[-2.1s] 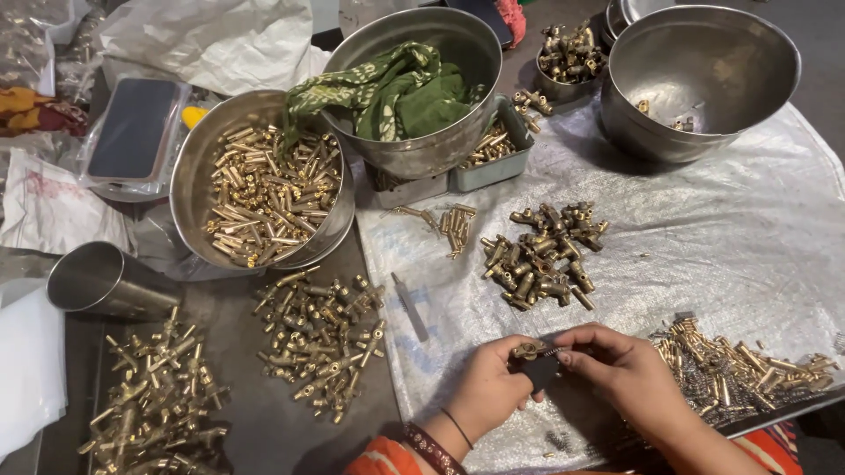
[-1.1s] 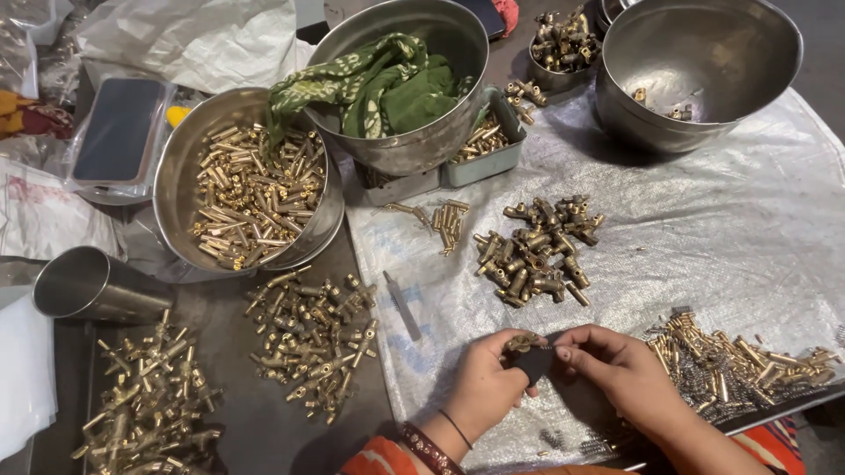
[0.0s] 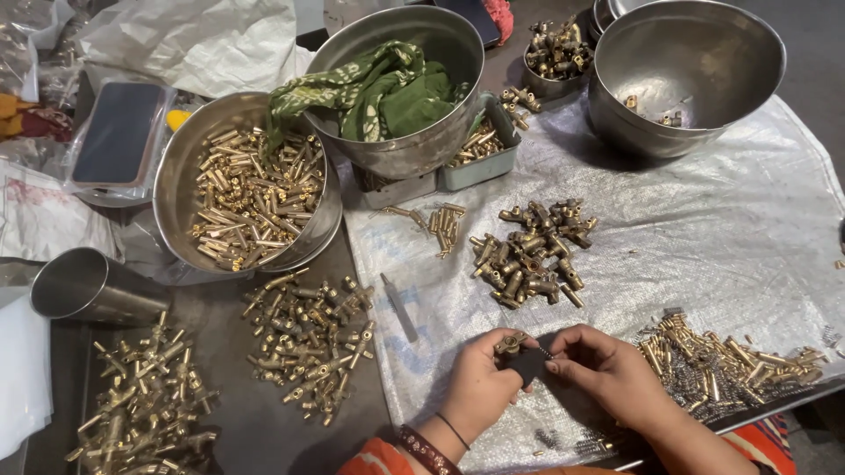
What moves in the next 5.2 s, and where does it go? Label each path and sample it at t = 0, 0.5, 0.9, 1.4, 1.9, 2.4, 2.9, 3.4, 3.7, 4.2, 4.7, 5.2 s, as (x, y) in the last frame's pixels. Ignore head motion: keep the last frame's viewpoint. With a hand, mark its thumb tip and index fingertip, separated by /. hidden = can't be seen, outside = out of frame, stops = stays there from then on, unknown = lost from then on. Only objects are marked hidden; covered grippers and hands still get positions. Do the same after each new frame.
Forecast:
brass valve body: (510, 346) (508, 349) (519, 354) (516, 350) (517, 348) (514, 348) (514, 348) (515, 347) (513, 347) (526, 362) (519, 355) (519, 356)
left hand: (527, 367)/(535, 348) (521, 373)/(533, 351) (531, 377)/(538, 362) (526, 378)/(534, 359) (525, 374)/(537, 353) (526, 378)/(535, 356) (526, 375)/(536, 354) (527, 379)/(536, 355) stops
right hand: (555, 366)/(554, 357) (559, 357)/(551, 350) (560, 352)/(547, 356) (562, 353)/(546, 348) (561, 353)/(544, 342) (559, 358)/(548, 354) (559, 360)/(544, 350) (558, 359)/(546, 348) (558, 359)/(549, 354) (560, 361)/(560, 363) (560, 351)/(561, 363) (558, 352)/(553, 359)

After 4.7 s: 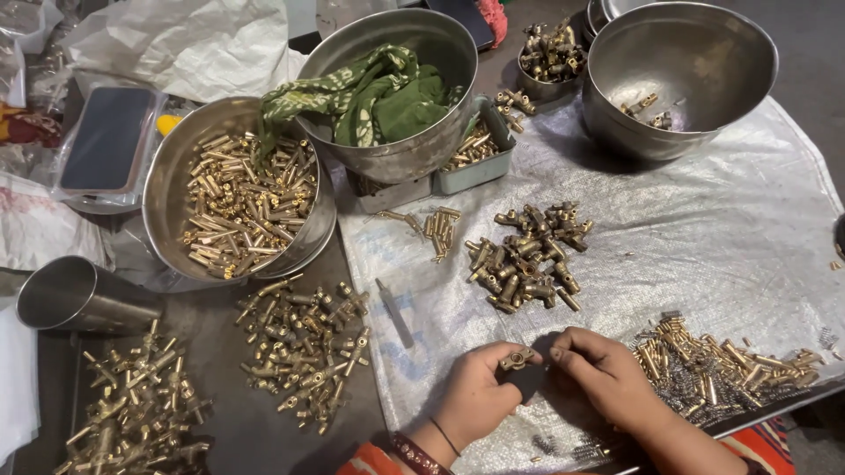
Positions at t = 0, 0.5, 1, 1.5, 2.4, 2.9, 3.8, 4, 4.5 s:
brass valve body: (516, 360) (516, 361) (514, 353) (481, 337) (485, 339) (488, 342) (504, 354) stops
left hand: (522, 386)/(537, 361) (526, 387)/(539, 365) (532, 370)/(542, 347) (497, 358)/(508, 329) (497, 364)/(511, 333) (508, 356)/(514, 336) (515, 381)/(521, 361) (514, 379)/(522, 361) (508, 384)/(522, 368)
right hand: (558, 356)/(559, 367) (556, 356)/(550, 364) (589, 335)/(577, 316) (565, 353)/(565, 334) (533, 374)/(528, 341) (534, 370)/(530, 343) (547, 373)/(542, 351) (538, 383)/(536, 349) (539, 384)/(537, 356)

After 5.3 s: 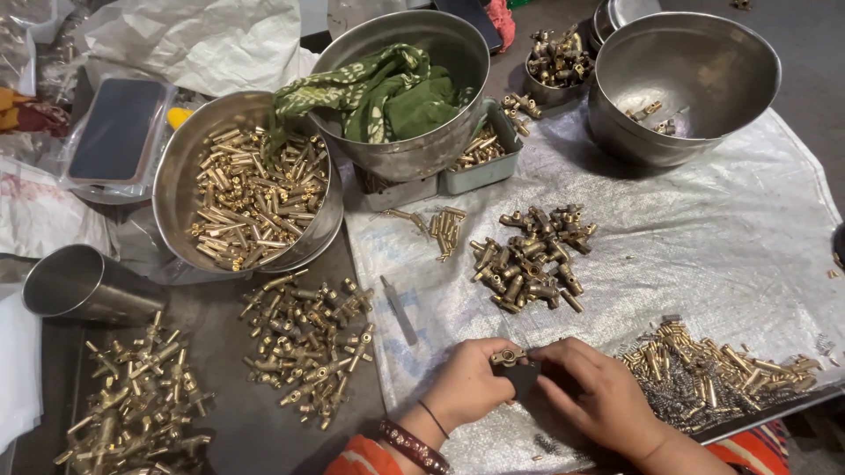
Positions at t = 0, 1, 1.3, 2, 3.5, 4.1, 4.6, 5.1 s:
brass valve body: (507, 358) (514, 356) (524, 360) (523, 367) (533, 372) (525, 365) (522, 368) (519, 370)
left hand: (517, 384)/(527, 368) (514, 382)/(532, 364) (519, 382)/(529, 354) (524, 385)/(530, 366) (528, 390)/(547, 367) (525, 391)/(536, 376) (534, 368)/(534, 395) (523, 346)/(533, 379)
right hand: (543, 383)/(539, 356) (573, 346)/(560, 339) (551, 369)/(537, 348) (561, 385)/(540, 347) (561, 361)/(551, 353) (542, 357)/(545, 344) (552, 380)/(545, 362) (653, 338)/(660, 324)

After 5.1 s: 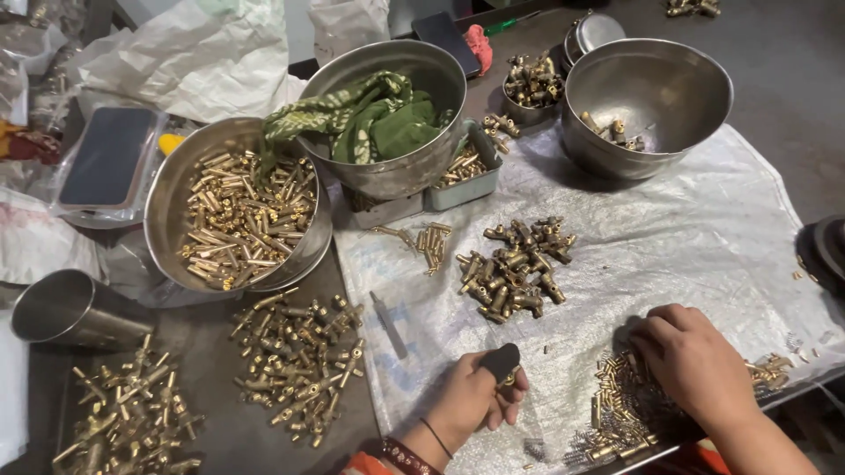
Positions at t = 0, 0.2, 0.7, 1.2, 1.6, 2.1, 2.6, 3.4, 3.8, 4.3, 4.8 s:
brass valve body: (507, 379) (508, 388) (507, 374) (493, 345) (493, 335) (496, 335) (505, 349) hidden hidden (509, 361) (502, 336)
left hand: (510, 355)/(521, 387) (511, 363)/(522, 384) (499, 354)/(506, 370) (477, 330)/(500, 344) (481, 312)/(504, 329) (483, 315)/(502, 333) (501, 325)/(512, 346) (518, 373)/(529, 357) (511, 361)/(508, 335) (520, 376)/(536, 357) (515, 349)/(528, 339)
right hand: (633, 342)/(639, 328) (633, 347)/(636, 332) (537, 365)/(536, 352) (511, 349)/(511, 338) (519, 329)/(519, 318) (513, 340)/(514, 326) (528, 338)/(530, 326) (620, 312)/(619, 298) (627, 344)/(631, 323) (628, 342)/(627, 324) (544, 345)/(538, 331)

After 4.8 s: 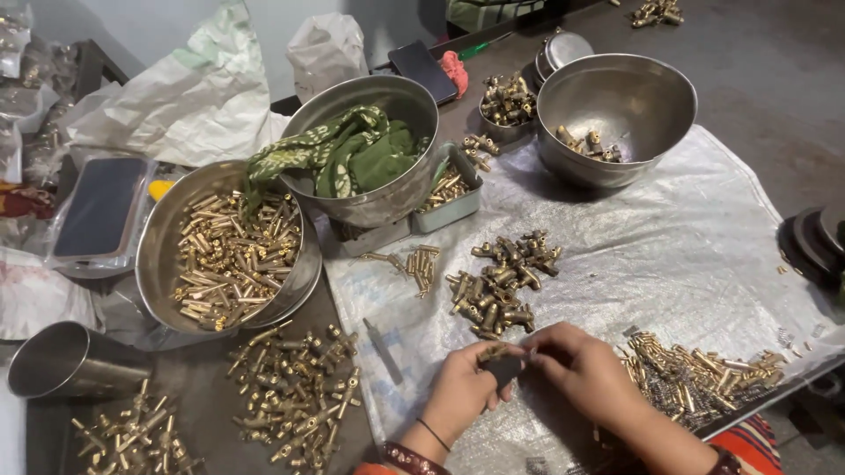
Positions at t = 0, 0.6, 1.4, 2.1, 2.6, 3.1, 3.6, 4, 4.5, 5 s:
brass valve body: (494, 354) (503, 365) (512, 381) (495, 370) (500, 366) (502, 369) (511, 369) (513, 373) (513, 374) (496, 395)
small brass pin: hidden hidden hidden hidden hidden hidden (533, 350) (523, 362) (518, 365) hidden
left hand: (507, 365)/(520, 355) (513, 382)/(523, 375) (511, 398)/(521, 373) (505, 388)/(519, 368) (513, 380)/(526, 371) (515, 384)/(527, 374) (515, 389)/(531, 368) (512, 397)/(531, 378) (515, 397)/(527, 384) (508, 360)/(521, 387)
right hand: (535, 359)/(529, 346) (533, 371)/(531, 363) (534, 375)/(524, 364) (533, 398)/(500, 357) (651, 365)/(660, 351) (640, 346)/(649, 331) (547, 351)/(537, 340) (537, 359)/(527, 348) (530, 361)/(524, 349) (589, 321)/(587, 308)

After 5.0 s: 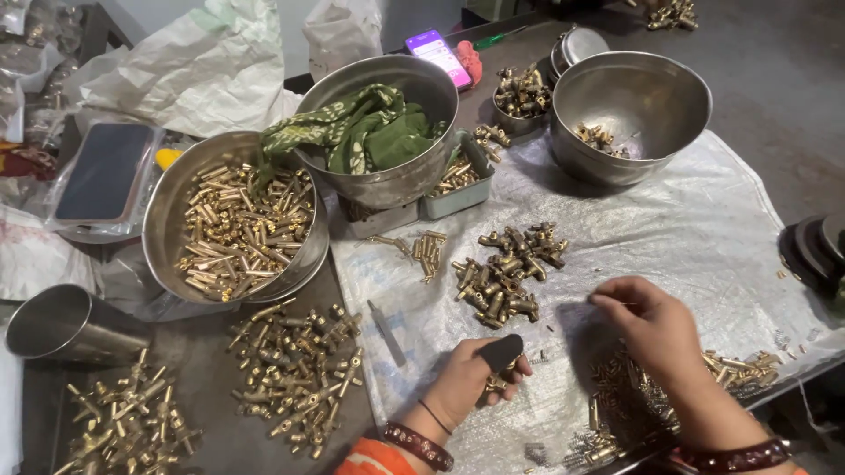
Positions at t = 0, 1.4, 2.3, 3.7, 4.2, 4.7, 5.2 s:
brass valve body: (499, 380) (493, 374) (489, 379) (501, 349) (503, 348) (494, 361) (463, 355)
left hand: (512, 346)/(523, 374) (490, 341)/(506, 350) (497, 340)/(509, 361) (507, 367)/(513, 334) (514, 366)/(516, 336) (509, 352)/(514, 345) (462, 356)/(481, 326)
right hand: (592, 313)/(590, 301) (510, 362)/(515, 350) (520, 345)/(523, 336) (528, 358)/(524, 345) (531, 358)/(529, 345) (631, 329)/(625, 312) (629, 387)/(628, 361)

